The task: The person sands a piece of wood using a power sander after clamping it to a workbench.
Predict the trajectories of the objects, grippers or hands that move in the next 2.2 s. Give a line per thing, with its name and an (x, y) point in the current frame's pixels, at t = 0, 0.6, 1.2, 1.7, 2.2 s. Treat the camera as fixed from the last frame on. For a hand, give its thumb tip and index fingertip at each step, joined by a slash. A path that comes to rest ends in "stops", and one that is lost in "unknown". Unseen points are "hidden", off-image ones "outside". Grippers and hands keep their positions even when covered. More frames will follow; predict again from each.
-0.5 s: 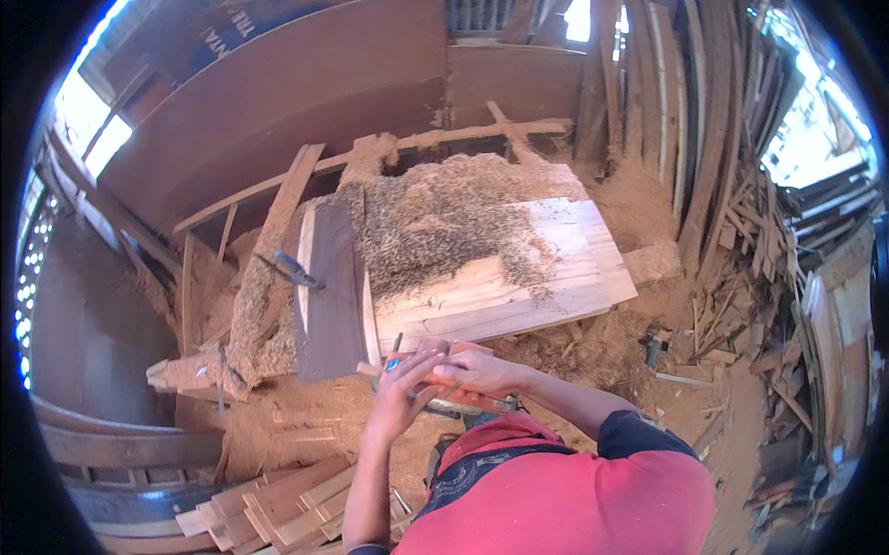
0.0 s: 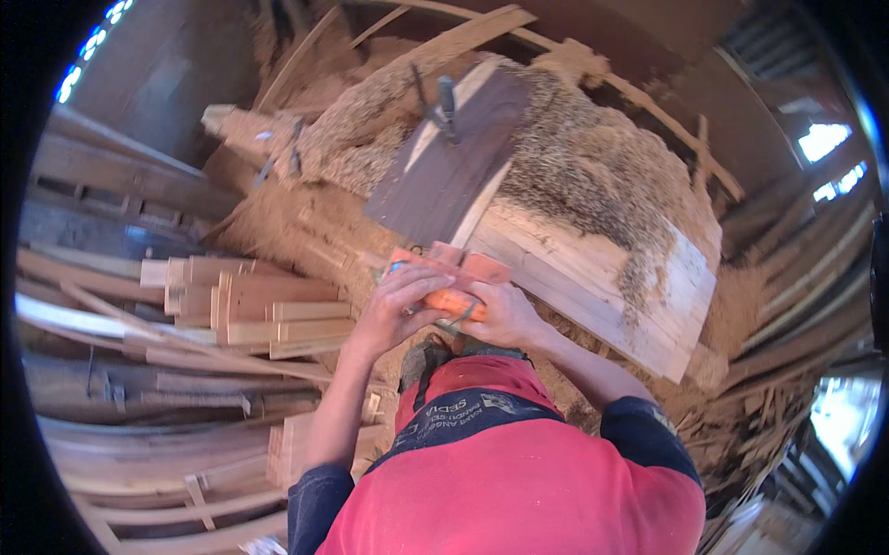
orange handheld power sander/planer: (450, 291) (463, 274) (418, 248) (393, 234) (432, 260)
left hand: (441, 313)/(448, 281) (425, 269)/(403, 274) (381, 243)/(370, 249) (357, 229)/(347, 234) (400, 254)/(385, 262)
right hand: (456, 331)/(462, 297) (488, 298)/(489, 278) (433, 275)/(440, 259) (404, 254)/(410, 236) (451, 286)/(458, 270)

